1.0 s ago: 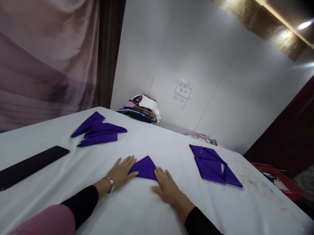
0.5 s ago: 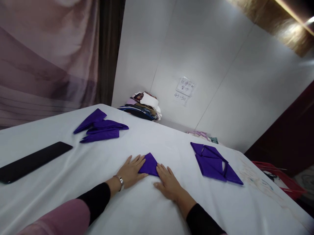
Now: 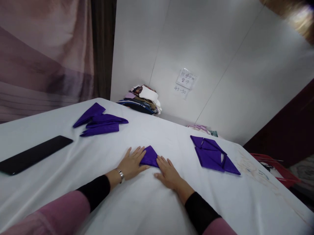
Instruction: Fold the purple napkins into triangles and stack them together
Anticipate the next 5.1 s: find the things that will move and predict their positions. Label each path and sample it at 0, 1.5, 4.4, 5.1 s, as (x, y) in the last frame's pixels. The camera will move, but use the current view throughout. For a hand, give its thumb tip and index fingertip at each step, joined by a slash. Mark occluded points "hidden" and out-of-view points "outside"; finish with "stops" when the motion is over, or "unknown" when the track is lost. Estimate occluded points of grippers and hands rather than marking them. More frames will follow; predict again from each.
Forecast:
purple napkin folded into a triangle: (149, 157) (149, 157) (155, 155) (166, 163)
left hand: (149, 166)/(147, 151) (151, 166)/(151, 153) (155, 149)/(158, 147) (164, 152)/(170, 149)
right hand: (155, 175)/(156, 159) (149, 166)/(152, 150) (161, 169)/(156, 164) (178, 160)/(172, 151)

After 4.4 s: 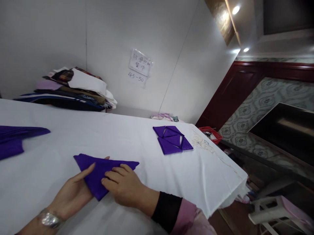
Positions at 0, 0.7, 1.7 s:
purple napkin folded into a triangle: (101, 173) (117, 177) (119, 187)
left hand: (98, 165)/(106, 159) (111, 165)/(124, 155) (122, 162)/(127, 160)
right hand: (109, 189)/(101, 184) (133, 167)/(127, 158) (124, 157)/(120, 151)

